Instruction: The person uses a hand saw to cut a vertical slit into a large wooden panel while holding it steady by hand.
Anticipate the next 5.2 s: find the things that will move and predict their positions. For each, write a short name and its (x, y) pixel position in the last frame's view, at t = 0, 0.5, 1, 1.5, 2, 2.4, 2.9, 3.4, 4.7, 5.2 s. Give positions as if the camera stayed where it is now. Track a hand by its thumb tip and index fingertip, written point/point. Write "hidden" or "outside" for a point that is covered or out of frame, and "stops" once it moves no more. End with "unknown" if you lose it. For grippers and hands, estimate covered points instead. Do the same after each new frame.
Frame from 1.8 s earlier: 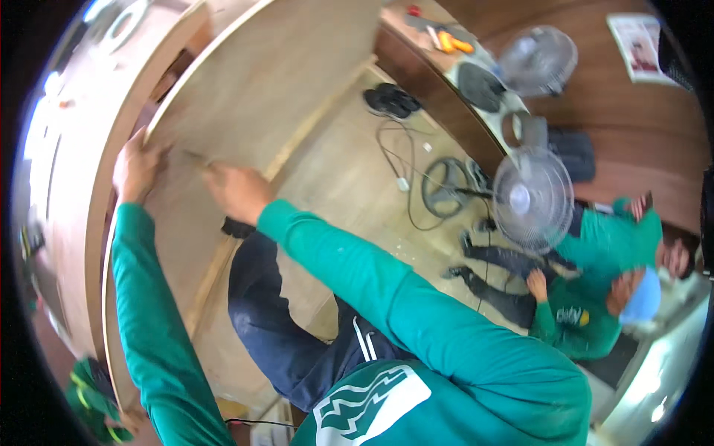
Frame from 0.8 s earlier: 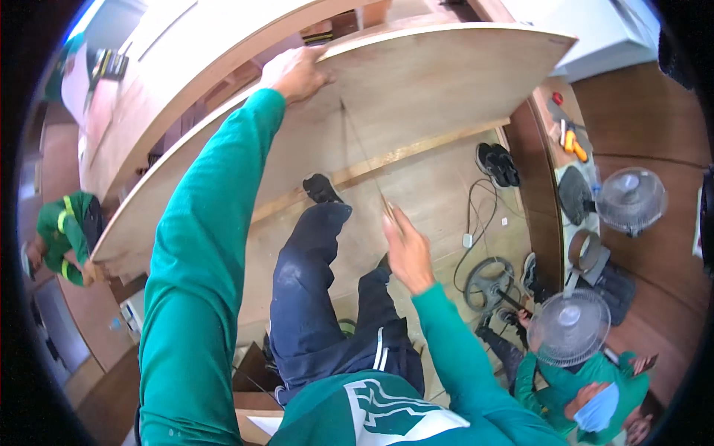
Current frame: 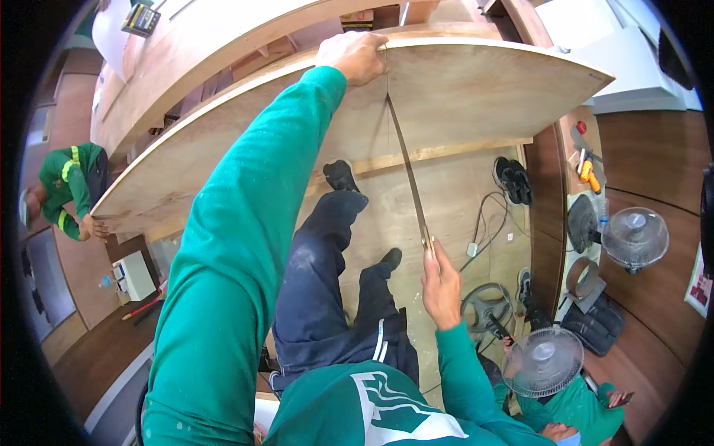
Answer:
hand saw with wooden handle: (415, 192) (395, 136) (403, 110) (405, 185) (412, 193) (398, 123) (406, 166) (415, 190) (408, 167) (395, 120)
left hand: (388, 69)/(382, 43) (380, 66)/(378, 40) (356, 58)/(349, 36) (374, 71)/(362, 42) (379, 72)/(376, 47) (385, 74)/(381, 48) (384, 79)/(369, 58) (377, 74)/(359, 65) (368, 74)/(359, 62) (381, 77)/(366, 67)
right hand: (425, 247)/(432, 236) (404, 172)/(412, 165) (399, 139)/(399, 134) (411, 240)/(419, 225) (422, 238)/(427, 227) (403, 147)/(411, 142) (412, 211)/(417, 198) (420, 250)/(423, 234) (412, 213)/(412, 202) (396, 141)/(397, 136)

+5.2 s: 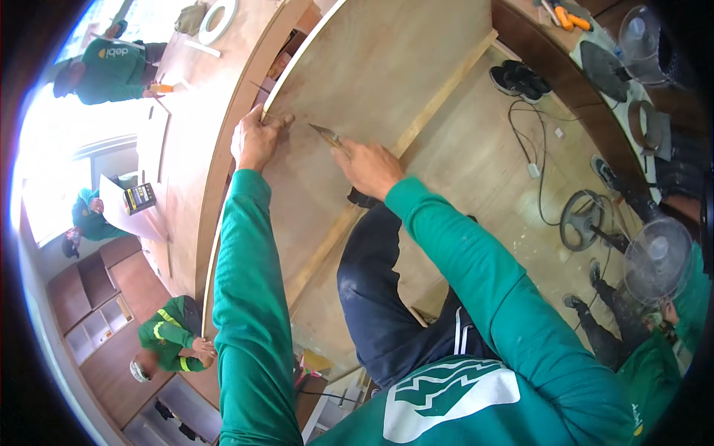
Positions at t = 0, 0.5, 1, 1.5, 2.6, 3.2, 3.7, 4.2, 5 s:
hand saw with wooden handle: (328, 136) (369, 165) (389, 185) (345, 154) (354, 152) (382, 182) (386, 185) (330, 137) (355, 157)
left hand: (290, 117)/(276, 119) (290, 119)/(277, 117) (283, 119)/(271, 122) (285, 117)/(267, 112) (289, 112)/(272, 97) (286, 117)/(270, 103) (285, 114)/(265, 102) (283, 115)/(270, 112) (283, 112)/(271, 117)
right hand: (340, 152)/(345, 144) (397, 200)/(399, 183) (427, 231)/(427, 210) (365, 174)/(368, 163) (374, 174)/(385, 158) (417, 217)/(425, 196) (416, 220)/(422, 197) (339, 154)/(344, 142) (373, 184)/(376, 170)

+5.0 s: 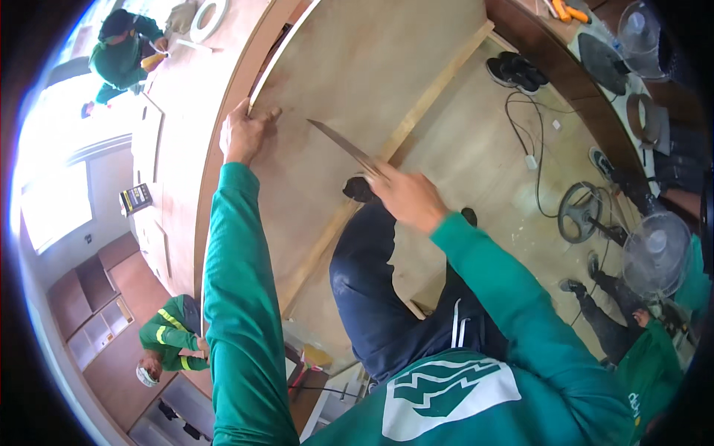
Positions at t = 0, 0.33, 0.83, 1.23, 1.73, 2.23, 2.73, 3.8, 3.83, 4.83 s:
hand saw with wooden handle: (353, 151) (370, 160) (391, 176) (320, 139) (331, 136) (332, 131) (403, 183) (333, 134) (335, 134) (397, 178)
left hand: (278, 106)/(267, 111) (279, 111)/(268, 115) (275, 111)/(265, 114) (280, 116)/(261, 101) (282, 113)/(267, 94) (290, 113)/(269, 90) (275, 114)/(266, 105) (282, 103)/(267, 93) (284, 103)/(268, 91) (275, 106)/(265, 107)
right hand: (371, 179)/(375, 164) (400, 199)/(403, 178) (426, 224)/(427, 204) (334, 148)/(340, 133) (339, 144)/(347, 134) (348, 143)/(350, 129) (446, 228)/(449, 206) (348, 150)/(349, 134) (354, 153)/(356, 137) (437, 231)/(439, 206)

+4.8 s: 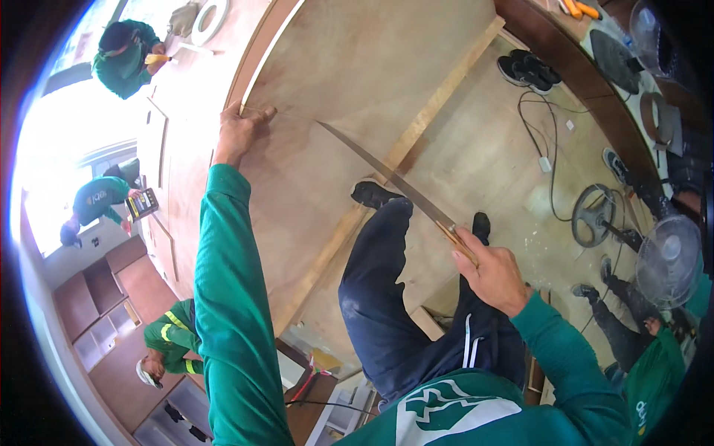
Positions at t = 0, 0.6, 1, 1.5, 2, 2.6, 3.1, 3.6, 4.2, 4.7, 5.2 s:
hand saw with wooden handle: (404, 187) (387, 173) (342, 130) (394, 173) (377, 162) (346, 137) (346, 126) (335, 127) (334, 131) (337, 128) (397, 167)
left hand: (272, 110)/(262, 110) (270, 110)/(259, 113) (274, 102)/(264, 103) (270, 107)/(260, 109) (269, 107)/(260, 106) (267, 107)/(256, 108) (274, 106)/(264, 107) (260, 110)/(246, 100) (269, 106)/(248, 85) (268, 103)/(253, 87) (268, 102)/(246, 89)
right hand: (448, 247)/(450, 218) (430, 225)/(431, 201) (361, 159)/(366, 142) (432, 222)/(433, 200) (412, 206)/(414, 187) (361, 162)/(367, 150) (359, 154)/(363, 140) (349, 153)/(351, 136) (350, 144)/(361, 131) (352, 143)/(357, 127) (446, 210)/(446, 185)

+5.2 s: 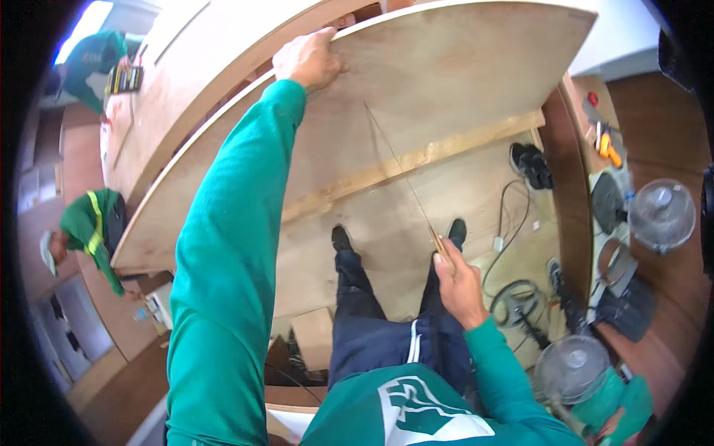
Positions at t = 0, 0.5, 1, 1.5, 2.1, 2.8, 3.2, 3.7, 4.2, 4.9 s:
hand saw with wooden handle: (413, 193) (384, 130) (397, 142) (418, 193) (418, 192) (410, 184) (382, 121) (407, 165) (412, 193) (411, 192)
left hand: (343, 64)/(332, 36) (343, 65)/(331, 45) (340, 63)/(327, 49) (333, 67)/(319, 52) (338, 65)/(324, 48) (333, 67)/(319, 50) (343, 68)/(323, 55) (346, 68)/(329, 46) (338, 69)/(325, 44) (340, 62)/(331, 34)
right hand: (435, 250)/(442, 230) (391, 162)/(396, 151) (396, 182)/(404, 167) (431, 250)/(435, 232) (430, 248)/(437, 228) (421, 237)/(426, 223) (387, 148)/(392, 142) (415, 205)/(421, 189) (427, 248)/(432, 228) (430, 247)/(437, 234)

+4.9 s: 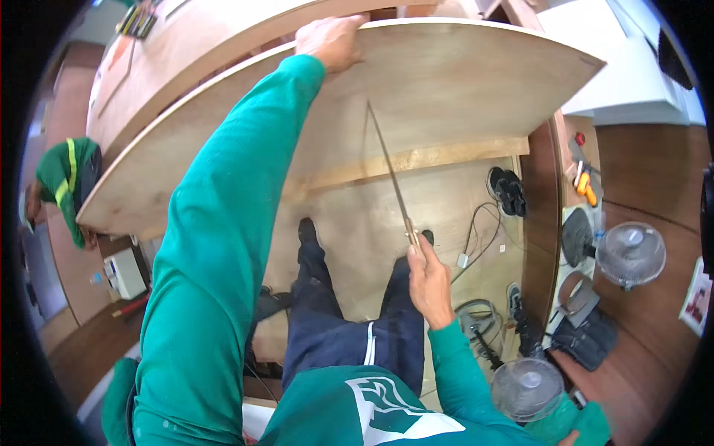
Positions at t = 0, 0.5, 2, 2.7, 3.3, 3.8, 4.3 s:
hand saw with wooden handle: (397, 190) (382, 141) (387, 186) (391, 184) (372, 123) (400, 193) (379, 131)
left hand: (355, 51)/(353, 23) (362, 52)/(362, 33) (352, 50)/(353, 30) (358, 56)/(349, 31) (355, 62)/(346, 36) (346, 60)/(341, 31) (346, 58)/(336, 39)
right hand: (409, 245)/(416, 234) (395, 173)/(402, 168) (399, 233)/(409, 222) (401, 231)/(409, 216) (371, 145)/(380, 131) (406, 251)/(412, 228) (378, 163)/(386, 146)

